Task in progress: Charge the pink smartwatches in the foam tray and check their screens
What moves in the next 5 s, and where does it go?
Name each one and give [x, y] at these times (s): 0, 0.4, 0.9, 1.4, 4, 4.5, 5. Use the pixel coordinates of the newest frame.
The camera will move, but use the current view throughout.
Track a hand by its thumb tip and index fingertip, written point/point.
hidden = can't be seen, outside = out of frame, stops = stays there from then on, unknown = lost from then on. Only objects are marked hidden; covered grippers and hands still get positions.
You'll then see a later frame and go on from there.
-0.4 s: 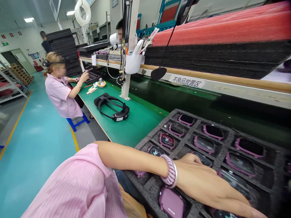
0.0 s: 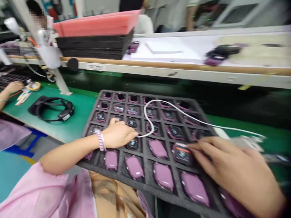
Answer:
white charging cable: [157, 101] [166, 100] [166, 99] [168, 99] hidden [159, 106] [160, 106]
white charging cable: [183, 146] outside outside outside outside outside outside
pink smartwatch: [88, 156] [88, 156] [88, 156] [88, 156] hidden [94, 127] [94, 128]
pink smartwatch: [234, 205] [234, 205] [234, 205] [234, 205] [234, 205] [246, 169] [228, 164]
pink smartwatch: [157, 148] [157, 148] [160, 149] [160, 149] [157, 128] stops
pink smartwatch: [183, 154] hidden hidden hidden [180, 134] stops
pink smartwatch: [132, 143] [133, 142] [134, 143] [133, 143] [134, 122] stops
left hand: [139, 133]/[131, 141] [139, 133]/[133, 140] [140, 134]/[133, 141] [140, 135]/[137, 140] unknown
right hand: [201, 146]/[198, 151] [185, 151]/[172, 153] [170, 140]/[163, 144] [171, 141]/[164, 145] [268, 182]/[242, 173] [264, 173]/[246, 173] [245, 159]/[227, 161]

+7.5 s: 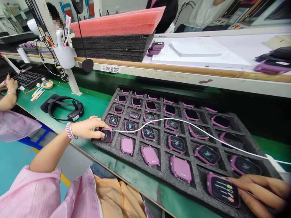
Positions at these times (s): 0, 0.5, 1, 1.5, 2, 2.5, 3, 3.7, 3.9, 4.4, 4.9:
white charging cable: [175, 119] [173, 119] [179, 118] [192, 115] [195, 111] [192, 110] [196, 111] [192, 111] [188, 113] [184, 113] [191, 114]
pink smartwatch: [127, 145] [127, 145] [127, 145] [127, 142] [127, 139] [126, 139] [127, 139] [126, 142] [127, 144] [125, 144] hidden
pink smartwatch: [150, 156] [150, 156] [150, 156] [150, 156] [150, 156] [150, 156] [150, 156] [150, 156] [150, 156] [150, 156] [155, 162]
pink smartwatch: hidden hidden hidden [222, 187] [223, 185] [225, 184] [227, 186] [228, 183] hidden hidden hidden
left hand: [104, 135]/[111, 133] [109, 127]/[111, 133] [118, 132]/[116, 133] [131, 143]/[129, 146] [136, 134]/[132, 136] [129, 136]/[132, 134] [130, 136]/[133, 134] [129, 136]/[131, 137] [133, 137]/[134, 140] [132, 135]/[127, 137] [158, 163]/[156, 154]

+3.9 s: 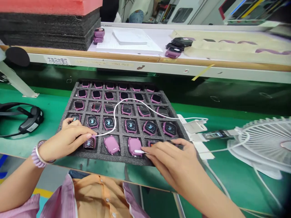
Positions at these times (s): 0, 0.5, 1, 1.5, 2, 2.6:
white charging cable: [218, 151] [217, 158] [229, 158] [231, 159] [230, 158] [226, 157]
pink smartwatch: [111, 145] [111, 145] [116, 150] [109, 144] [108, 145] [107, 146]
left hand: [91, 135]/[95, 136] [91, 132]/[88, 135] [117, 150]/[114, 143] [111, 136]/[112, 141] stops
right hand: [155, 151]/[146, 154] [146, 140]/[141, 143] [148, 142]/[141, 146] [145, 141]/[138, 144] stops

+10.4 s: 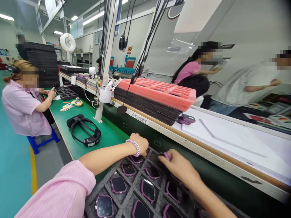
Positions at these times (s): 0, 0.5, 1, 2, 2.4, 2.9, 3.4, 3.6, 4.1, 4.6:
pink smartwatch: [167, 156] hidden hidden [237, 207] [238, 210] [238, 211] [239, 213] [239, 213] [241, 212] [237, 213]
pink smartwatch: hidden hidden [192, 172] [192, 177] [193, 176] [194, 179] stops
left hand: [146, 154]/[143, 144] [206, 193]/[198, 181] [206, 190]/[197, 173] [196, 186]/[200, 175] [198, 185]/[199, 174] [201, 187]/[200, 175] [202, 189]/[201, 177] [203, 189]/[201, 176] [204, 190]/[203, 177] [203, 189]/[203, 179]

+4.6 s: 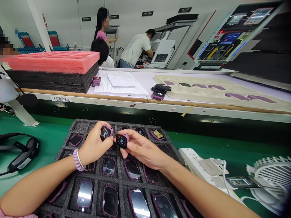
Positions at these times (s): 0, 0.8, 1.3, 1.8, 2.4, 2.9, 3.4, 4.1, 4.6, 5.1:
pink smartwatch: [122, 140] [125, 126] [124, 129] [121, 133] [121, 134] stops
pink smartwatch: [106, 133] [111, 125] [111, 128] [105, 127] [106, 129] stops
left hand: [111, 136]/[110, 128] [114, 129]/[113, 116] [115, 132]/[114, 121] [112, 131]/[112, 120] [113, 134]/[113, 122] [112, 134]/[113, 122] [112, 135]/[113, 123] stops
right hand: [128, 143]/[119, 131] [126, 130]/[123, 119] [125, 130]/[121, 121] [125, 135]/[119, 126] [125, 137]/[118, 126] [126, 137]/[120, 127] stops

